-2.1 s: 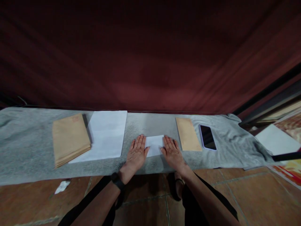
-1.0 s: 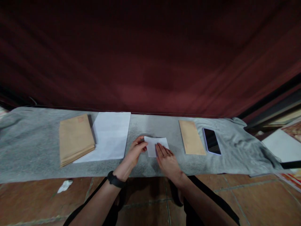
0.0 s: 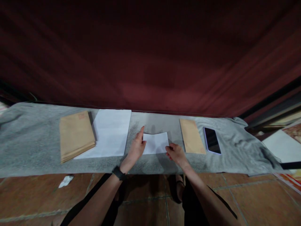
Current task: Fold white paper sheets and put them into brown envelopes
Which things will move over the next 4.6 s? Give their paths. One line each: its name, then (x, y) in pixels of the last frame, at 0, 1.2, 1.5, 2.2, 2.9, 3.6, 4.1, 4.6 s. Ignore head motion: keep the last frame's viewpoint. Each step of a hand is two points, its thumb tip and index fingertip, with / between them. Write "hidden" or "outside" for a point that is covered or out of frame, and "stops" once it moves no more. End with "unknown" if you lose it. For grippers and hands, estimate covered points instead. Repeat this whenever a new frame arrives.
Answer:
left hand: (144, 142)/(143, 127) (165, 162)/(164, 147) (161, 159)/(162, 146) (156, 156)/(153, 143) (148, 154)/(154, 148) (154, 149)/(156, 138) (155, 148)/(153, 138) (155, 150)/(153, 139)
right hand: (167, 148)/(166, 152) (170, 146)/(170, 145) (156, 152)/(156, 142) (157, 154)/(160, 143) (162, 151)/(166, 140) (157, 146)/(157, 137) (160, 145)/(163, 135) (160, 145)/(163, 136)

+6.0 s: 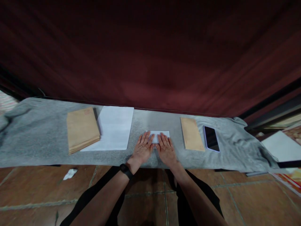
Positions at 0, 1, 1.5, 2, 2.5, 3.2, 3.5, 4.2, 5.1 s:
left hand: (153, 145)/(153, 136) (155, 143)/(156, 134) (152, 143)/(151, 133) (155, 143)/(150, 133) (154, 143)/(151, 133) (154, 145)/(153, 135) (152, 144)/(150, 134) (154, 146)/(156, 137) (149, 149)/(155, 144)
right hand: (157, 146)/(158, 136) (159, 142)/(159, 134) (162, 142)/(164, 133) (164, 143)/(167, 133) (162, 143)/(163, 133) (162, 144)/(163, 134) (163, 143)/(166, 134) (159, 145)/(158, 136) (159, 150)/(158, 138)

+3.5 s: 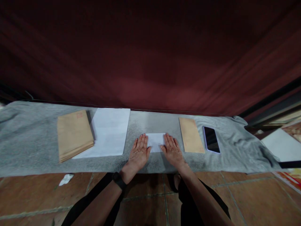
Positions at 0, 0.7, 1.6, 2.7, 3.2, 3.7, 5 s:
left hand: (149, 147)/(147, 137) (152, 150)/(153, 140) (146, 153)/(153, 147) (149, 141)/(147, 144) (144, 143)/(144, 140) (158, 148)/(153, 137) (146, 138)/(149, 134)
right hand: (161, 147)/(164, 136) (157, 149)/(156, 139) (157, 154)/(156, 141) (168, 137)/(168, 132) (154, 148)/(152, 138) (157, 149)/(154, 139) (167, 134)/(163, 133)

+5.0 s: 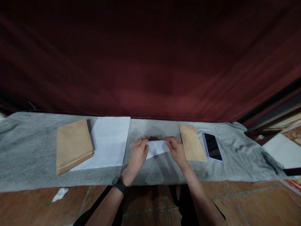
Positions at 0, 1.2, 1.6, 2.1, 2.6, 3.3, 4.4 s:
folded white paper: (158, 148) (155, 152) stops
left hand: (146, 147)/(149, 142) (156, 159)/(154, 148) (155, 163)/(154, 150) (154, 166)/(153, 152) (153, 162)/(152, 150) (149, 161)/(146, 149) (154, 167)/(156, 153)
right hand: (167, 142)/(164, 141) (158, 157)/(155, 147) (160, 157)/(159, 146) (168, 151)/(167, 147) (167, 151)/(166, 148) (156, 159)/(157, 147) (157, 163)/(157, 150)

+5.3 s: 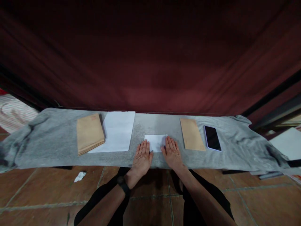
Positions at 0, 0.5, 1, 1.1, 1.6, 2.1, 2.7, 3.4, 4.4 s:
folded white paper: (156, 143) (158, 144) (160, 146) (159, 144) (152, 144) (151, 145) (151, 142) (148, 142) (147, 143)
left hand: (151, 153)/(149, 143) (156, 148)/(153, 139) (151, 147)/(150, 138) (153, 148)/(153, 138) (151, 148)/(149, 139) (148, 148)/(146, 139) (151, 147)/(150, 139) (147, 147)/(146, 137) (157, 161)/(153, 146)
right hand: (162, 148)/(165, 139) (159, 152)/(157, 144) (162, 147)/(162, 139) (158, 146)/(158, 138) (157, 147)/(158, 138) (162, 146)/(166, 137) (155, 147)/(155, 138) (160, 147)/(164, 137) (157, 148)/(156, 139)

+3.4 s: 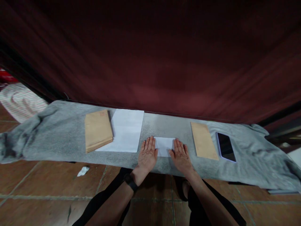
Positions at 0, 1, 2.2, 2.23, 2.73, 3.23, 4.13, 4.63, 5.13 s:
folded white paper: (164, 147) (160, 149) (171, 149) stops
brown envelope: (98, 129) (98, 129) (98, 129) (98, 129) (97, 128) (114, 132) (150, 139) (149, 144) (150, 145)
left hand: (157, 150)/(156, 139) (167, 166)/(163, 150) (148, 152)/(146, 141) (143, 148)/(140, 138) (102, 139)/(89, 138) unknown
right hand: (171, 151)/(174, 140) (167, 152)/(166, 142) (174, 147)/(177, 138) (173, 148)/(175, 138) (167, 151)/(167, 142) (167, 150)/(167, 141) (163, 143)/(160, 142) unknown

